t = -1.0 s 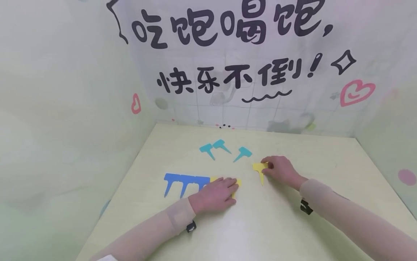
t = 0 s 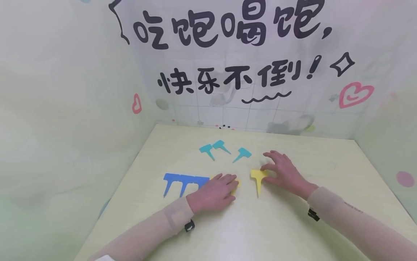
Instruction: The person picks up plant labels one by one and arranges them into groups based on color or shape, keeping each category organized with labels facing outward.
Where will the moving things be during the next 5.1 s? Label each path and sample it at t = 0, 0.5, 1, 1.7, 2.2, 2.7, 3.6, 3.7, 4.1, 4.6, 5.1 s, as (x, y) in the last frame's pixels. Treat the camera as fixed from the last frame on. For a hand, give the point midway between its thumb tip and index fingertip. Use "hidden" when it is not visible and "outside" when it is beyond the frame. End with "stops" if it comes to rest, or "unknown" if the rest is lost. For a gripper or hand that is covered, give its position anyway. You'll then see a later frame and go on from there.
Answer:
yellow T-shaped plant label: (259, 178) (249, 186) stops
teal T-shaped plant label: (243, 154) (243, 154) (243, 154) (243, 153) (243, 154) (243, 155) (244, 154) (245, 156) (248, 163) (260, 171) (265, 171)
right hand: (256, 176) (247, 184) (246, 185) (241, 154) (241, 155) (237, 153) (238, 154) (239, 153) (244, 159) (254, 167) (263, 168)

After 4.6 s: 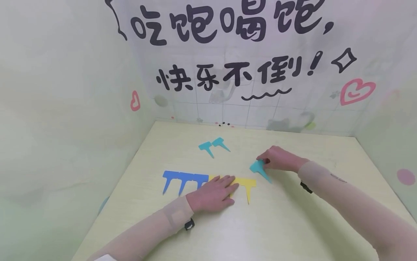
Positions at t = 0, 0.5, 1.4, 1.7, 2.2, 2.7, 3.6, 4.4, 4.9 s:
teal T-shaped plant label: (259, 169) (265, 169) (265, 186) stops
right hand: (254, 165) (263, 166) (262, 183) (262, 183) (253, 170) (222, 154) (203, 150) stops

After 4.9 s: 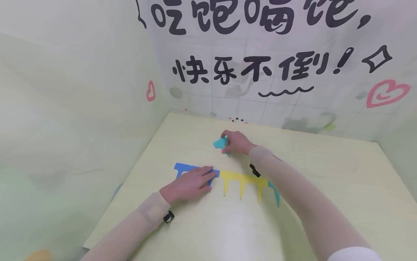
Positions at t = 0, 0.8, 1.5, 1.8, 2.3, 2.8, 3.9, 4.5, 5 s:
teal T-shaped plant label: (222, 145) (225, 146) (225, 148) (226, 149) (231, 150) (251, 156) (296, 186) (296, 191) (295, 191)
right hand: (216, 144) (221, 143) (219, 148) (220, 147) (227, 148) (247, 154) (292, 182) (290, 188) (283, 172)

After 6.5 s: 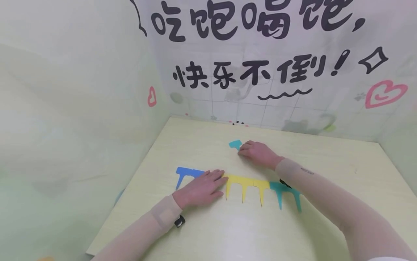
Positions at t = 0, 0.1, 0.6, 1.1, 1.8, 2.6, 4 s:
teal T-shaped plant label: (236, 145) (236, 146) (237, 147) (237, 147) (242, 147) (257, 153) (315, 187)
right hand: (235, 154) (234, 154) (232, 142) (231, 146) (237, 146) (252, 150) (310, 185)

